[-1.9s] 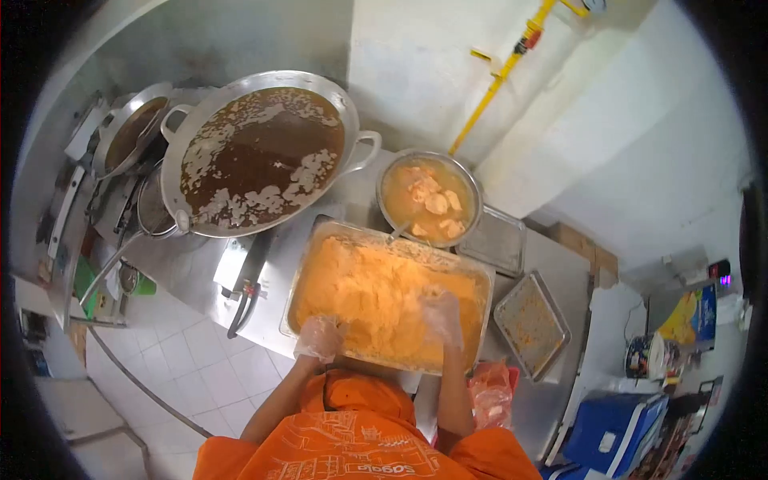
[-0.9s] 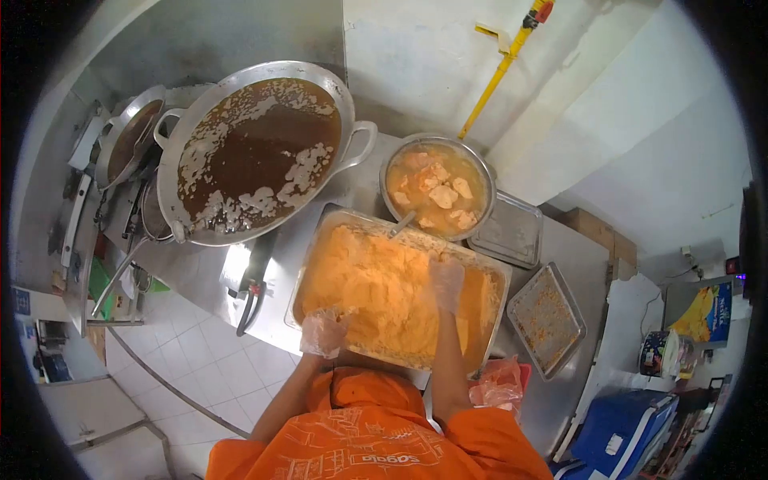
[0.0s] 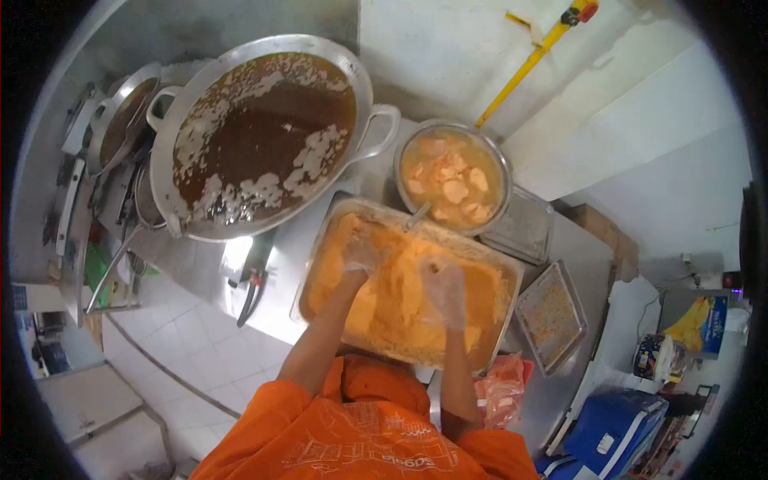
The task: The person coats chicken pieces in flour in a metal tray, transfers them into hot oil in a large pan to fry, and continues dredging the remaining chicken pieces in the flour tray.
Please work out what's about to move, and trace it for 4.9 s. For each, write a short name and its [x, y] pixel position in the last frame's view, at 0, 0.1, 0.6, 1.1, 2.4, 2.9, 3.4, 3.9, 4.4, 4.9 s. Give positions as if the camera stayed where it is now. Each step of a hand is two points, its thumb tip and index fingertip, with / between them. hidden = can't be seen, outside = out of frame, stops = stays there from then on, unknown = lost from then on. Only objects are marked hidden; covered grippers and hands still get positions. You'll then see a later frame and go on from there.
raw chicken piece: [433, 268] [422, 268] [415, 266] [495, 177] hidden hidden hidden hidden hidden hidden
left hand: [385, 248]/[359, 235] [384, 245]/[361, 229] [378, 301]/[368, 291] [385, 304]/[377, 306] [373, 308]/[362, 314] [371, 310]/[360, 313] [373, 306]/[362, 313] [371, 314]/[354, 316] [369, 312]/[358, 312] [371, 306]/[358, 315]
right hand: [428, 262]/[429, 268] [414, 260]/[414, 264] [410, 269]/[419, 260] [492, 181]/[497, 171] [462, 170]/[466, 171] [423, 174]/[428, 176] [468, 168]/[469, 171] [483, 182]/[482, 185] [448, 205]/[452, 203] [447, 159]/[448, 162]

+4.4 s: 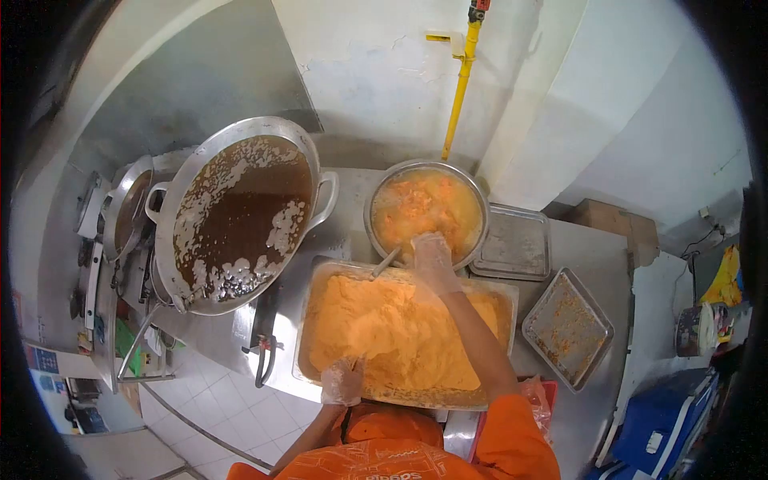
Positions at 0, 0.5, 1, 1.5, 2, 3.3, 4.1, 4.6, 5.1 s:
metal mesh skimmer: [388, 260] [388, 260] [394, 271] [431, 248] [445, 251] [436, 261] [440, 266] [436, 270] [439, 334]
bunch of battered chicken pieces: hidden hidden [423, 216] [425, 212] [425, 207] [437, 223] [437, 218] [435, 225] [428, 291]
left hand: [363, 363]/[354, 364] [362, 357]/[352, 367] [363, 358]/[355, 369] [360, 359]/[354, 366] [373, 338]/[364, 334] [436, 206]/[424, 203] [385, 210]/[384, 216] [403, 211]/[396, 205] [373, 290]/[382, 284]
right hand: [416, 248]/[422, 246] [413, 202]/[416, 204] [401, 250]/[404, 252] [433, 242]/[430, 246] [443, 252]/[441, 259] [438, 281]/[431, 275] [441, 290]/[438, 278] [440, 292]/[434, 284] [445, 372]/[455, 345]

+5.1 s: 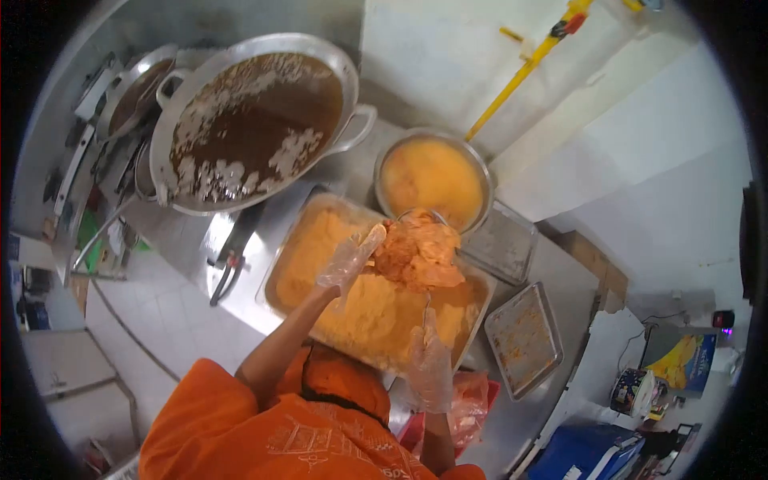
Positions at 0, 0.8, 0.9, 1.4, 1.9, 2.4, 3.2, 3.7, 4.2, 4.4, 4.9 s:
metal mesh skimmer: [427, 295] [476, 212] [482, 208] [469, 227] [438, 228] [433, 212] [431, 201] [435, 201] [443, 210] [447, 217] [449, 230]
bunch of battered chicken pieces: [419, 253] [376, 299] stops
bunch of battered chicken pieces: hidden hidden hidden [411, 194] [403, 176] [418, 159] [440, 154] [436, 161] [438, 169] [441, 176] [445, 184]
left hand: [375, 233]/[381, 232] [366, 263]/[360, 241] [383, 257]/[382, 234] [412, 240]/[413, 226] [421, 247]/[415, 226] [422, 245]/[413, 236] [443, 161]/[435, 127] [447, 167]/[436, 144] [452, 176]/[437, 160] [453, 183]/[437, 169] [458, 194]/[446, 181]
right hand: [418, 336]/[433, 313] [464, 242]/[476, 228] [467, 237]/[475, 222] [491, 252]/[491, 252] [454, 262]/[455, 266] [432, 217]/[427, 221] [435, 218]/[432, 225] [432, 216]/[431, 229] [442, 228]/[444, 240] [446, 234]/[449, 248] [450, 251]/[447, 264]

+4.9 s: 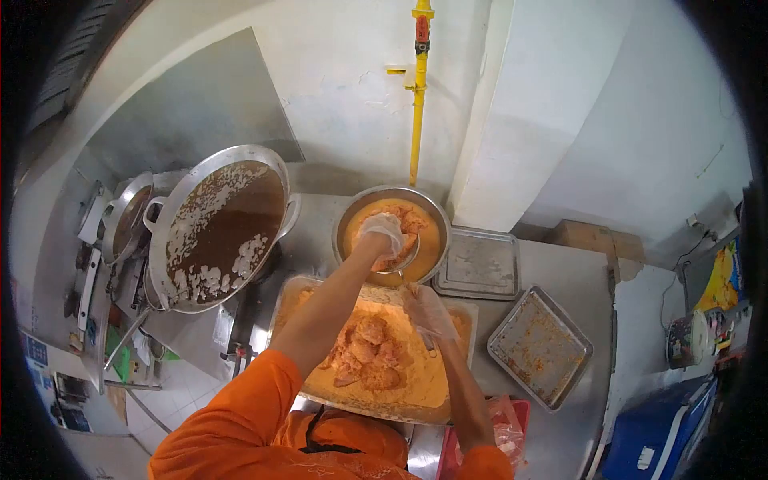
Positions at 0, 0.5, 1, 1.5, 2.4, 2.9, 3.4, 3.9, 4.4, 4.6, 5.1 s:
metal mesh skimmer: [400, 274] [397, 282] [382, 352] [415, 313] [412, 265] [398, 256] [389, 247] [387, 257] [392, 266] [386, 262] [371, 294]
bunch of battered chicken pieces: [397, 233] [397, 233] [338, 328] [330, 325] stops
bunch of battered chicken pieces: hidden hidden hidden hidden hidden [397, 227] [393, 218] [397, 222] [401, 230] [401, 223] [385, 252]
left hand: [405, 238]/[394, 230] [403, 239]/[395, 231] [328, 319]/[323, 308] [306, 351]/[301, 341] [369, 293]/[369, 280] [368, 304]/[368, 284] [344, 309]/[340, 288] [314, 350]/[313, 334] [316, 348]/[311, 337] [311, 350]/[309, 340] [306, 298]/[331, 297]
right hand: [406, 292]/[409, 305] [404, 305]/[406, 317] [387, 407]/[393, 381] [414, 367]/[422, 349] [422, 275]/[424, 280] [397, 272]/[400, 277] [398, 263]/[398, 273] [389, 278]/[392, 270] [394, 282]/[393, 291] [389, 282]/[389, 294] [384, 339]/[387, 325]

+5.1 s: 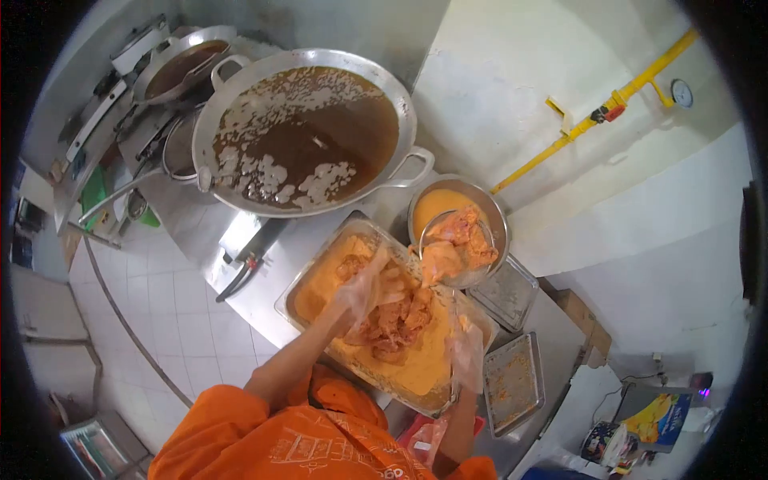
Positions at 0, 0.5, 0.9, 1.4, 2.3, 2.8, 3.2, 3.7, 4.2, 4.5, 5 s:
metal mesh skimmer: [456, 286] [446, 314] [496, 253] [464, 251] [451, 256] [464, 247] [494, 249] [474, 240] [449, 238] [499, 231] [488, 260]
bunch of battered chicken pieces: [457, 245] [385, 297] stops
left hand: [387, 256]/[404, 264] [346, 291]/[338, 291] [343, 303]/[338, 298] stops
right hand: [452, 331]/[455, 318] [439, 354]/[440, 344] [487, 273]/[490, 276] [478, 271]/[479, 268] [455, 268]/[453, 269] [469, 262]/[466, 264] [492, 271]/[493, 272] [465, 261]/[470, 261] [460, 256]/[455, 263] [499, 259]/[502, 253] [500, 270]/[502, 272]

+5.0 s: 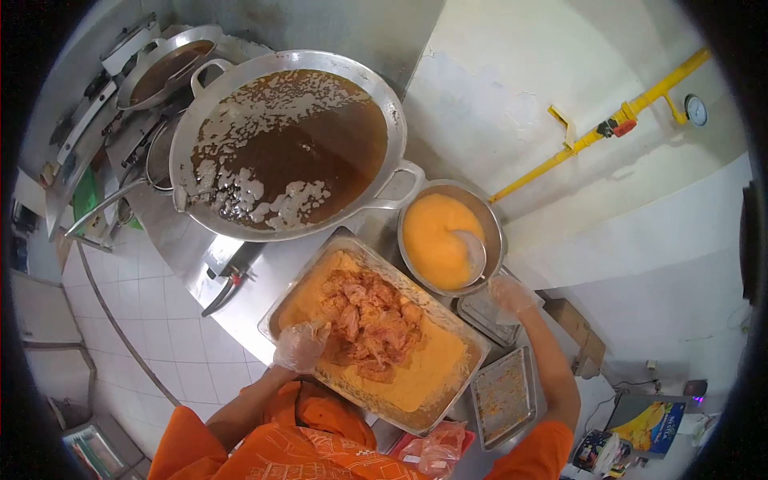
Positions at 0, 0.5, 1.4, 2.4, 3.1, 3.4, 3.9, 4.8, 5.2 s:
metal mesh skimmer: [481, 274] [447, 265] [454, 274] hidden [441, 290] stops
clear bag of breading flour: hidden hidden hidden outside outside outside [454, 421] [423, 386] [430, 379]
left hand: [325, 327]/[320, 326] [324, 330]/[324, 323] [326, 336]/[318, 336] [398, 477]/[407, 471] outside outside [413, 444]/[438, 431] [378, 382]/[385, 374] [425, 402]/[431, 383]
right hand: [493, 287]/[495, 288] [456, 280]/[455, 278] [442, 326]/[463, 315] outside outside outside [448, 437]/[461, 428] [459, 389]/[461, 392] [444, 390]/[455, 380]

